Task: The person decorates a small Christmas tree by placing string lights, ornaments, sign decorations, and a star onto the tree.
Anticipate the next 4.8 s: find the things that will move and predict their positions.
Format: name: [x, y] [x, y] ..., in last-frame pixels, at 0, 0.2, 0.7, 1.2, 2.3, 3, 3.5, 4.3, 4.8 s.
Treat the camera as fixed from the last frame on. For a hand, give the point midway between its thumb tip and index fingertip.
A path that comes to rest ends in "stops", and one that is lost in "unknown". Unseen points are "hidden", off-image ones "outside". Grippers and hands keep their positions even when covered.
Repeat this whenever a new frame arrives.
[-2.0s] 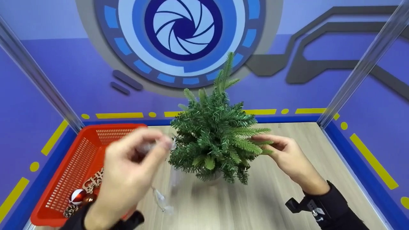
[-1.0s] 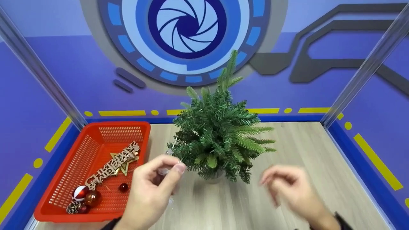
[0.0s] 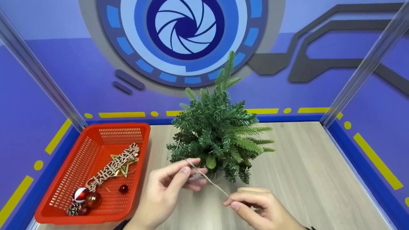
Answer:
clear string lights: [208, 179] [208, 181] [209, 190] [226, 173] [225, 170] [228, 166] [227, 165] [231, 163] [232, 164]
left hand: [197, 168] [195, 169] [192, 168] [197, 168] [191, 164] [191, 164] [190, 166] [190, 161] [188, 160]
right hand: [233, 205] [241, 209] [245, 218] [272, 189] [281, 188] [307, 178] [309, 170] [304, 149] [290, 135]

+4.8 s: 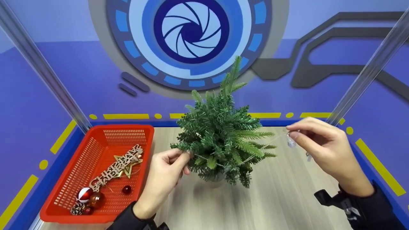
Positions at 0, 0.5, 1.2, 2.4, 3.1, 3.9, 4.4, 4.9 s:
clear string lights: [236, 164] [234, 163] [235, 164] [238, 165] [231, 166] [224, 167] stops
left hand: [193, 160] [192, 160] [191, 159] [197, 154] [187, 114] [205, 95] [208, 89] [213, 93]
right hand: [294, 137] [279, 135] [279, 129] [276, 114] [259, 103] [254, 102] [249, 100] [247, 100]

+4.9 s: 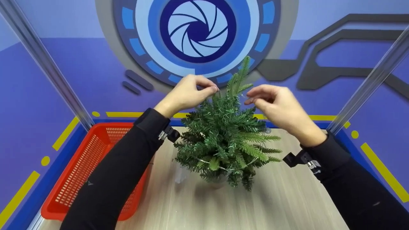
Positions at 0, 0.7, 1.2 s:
left hand: [219, 93] [227, 98] [228, 98]
right hand: [253, 101] [245, 106] [244, 111]

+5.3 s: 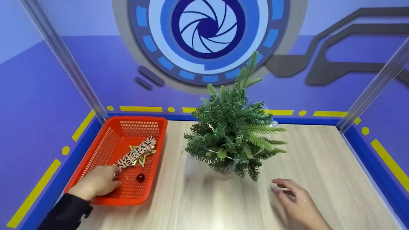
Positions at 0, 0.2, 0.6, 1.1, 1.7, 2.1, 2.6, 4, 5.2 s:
shiny gold ball ornament: hidden hidden hidden [127, 163] [167, 166] [207, 189] [228, 212] [236, 213] [247, 211]
left hand: [125, 179] [128, 175] [124, 183] [136, 162] [174, 168] [211, 196] [233, 219] [239, 206] [253, 203]
right hand: [275, 187] [277, 188] [279, 189] [277, 192] [265, 199] [248, 207] [237, 203] [242, 208] [255, 205]

